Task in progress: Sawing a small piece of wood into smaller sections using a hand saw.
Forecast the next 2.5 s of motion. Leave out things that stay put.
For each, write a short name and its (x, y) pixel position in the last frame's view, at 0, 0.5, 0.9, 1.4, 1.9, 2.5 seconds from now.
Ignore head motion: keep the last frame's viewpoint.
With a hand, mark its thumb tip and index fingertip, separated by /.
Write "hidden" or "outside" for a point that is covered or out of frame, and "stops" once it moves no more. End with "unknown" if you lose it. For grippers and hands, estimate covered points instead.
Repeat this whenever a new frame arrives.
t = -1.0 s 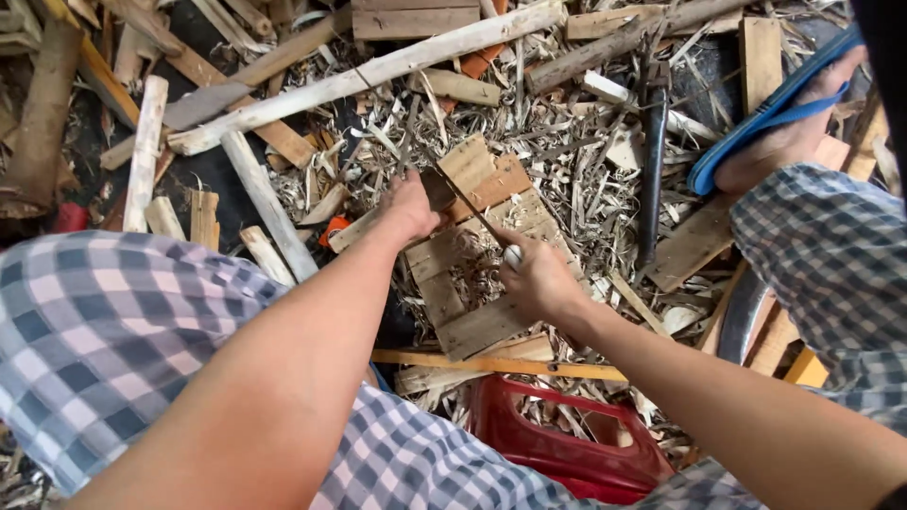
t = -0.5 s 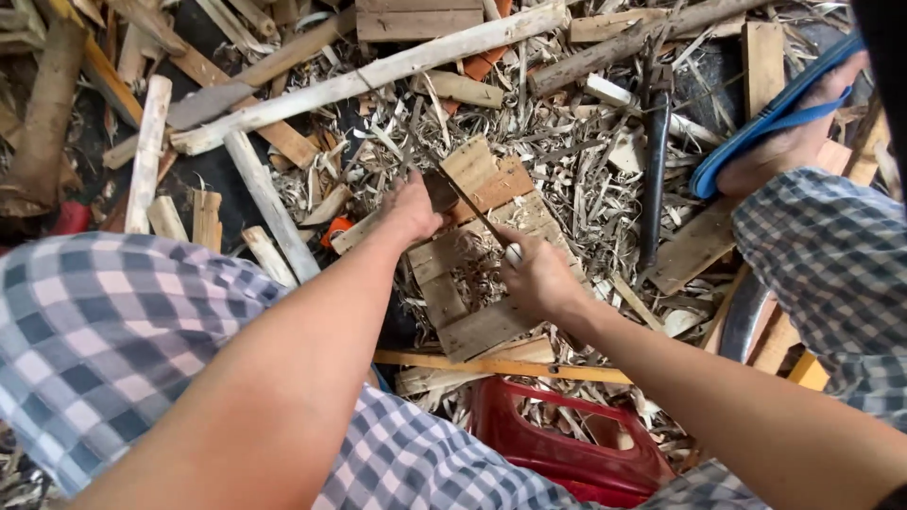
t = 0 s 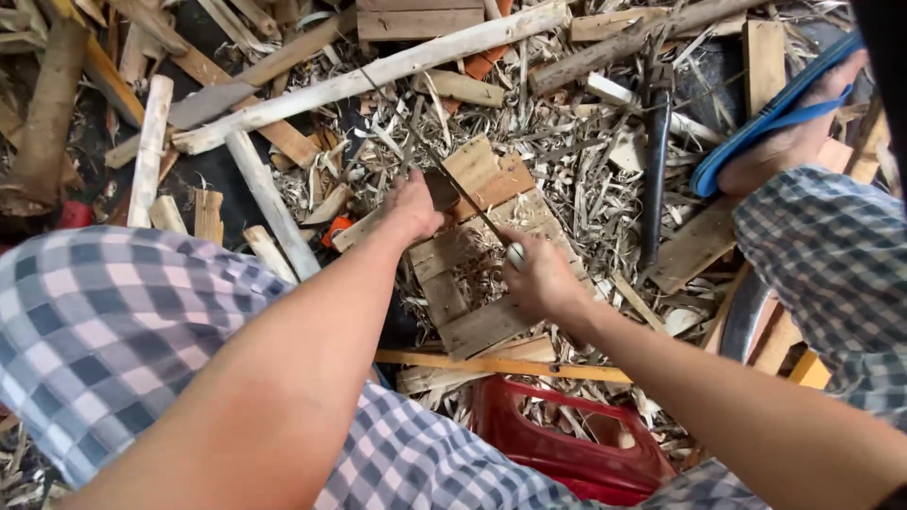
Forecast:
hand saw: (475, 208) (476, 210) (528, 268) (522, 249) (496, 226) (529, 268)
right hand: (507, 276)/(496, 241) (509, 281)/(498, 244) (567, 323)/(546, 277) (557, 308)/(536, 263) (534, 301)/(515, 259) (573, 330)/(548, 279)

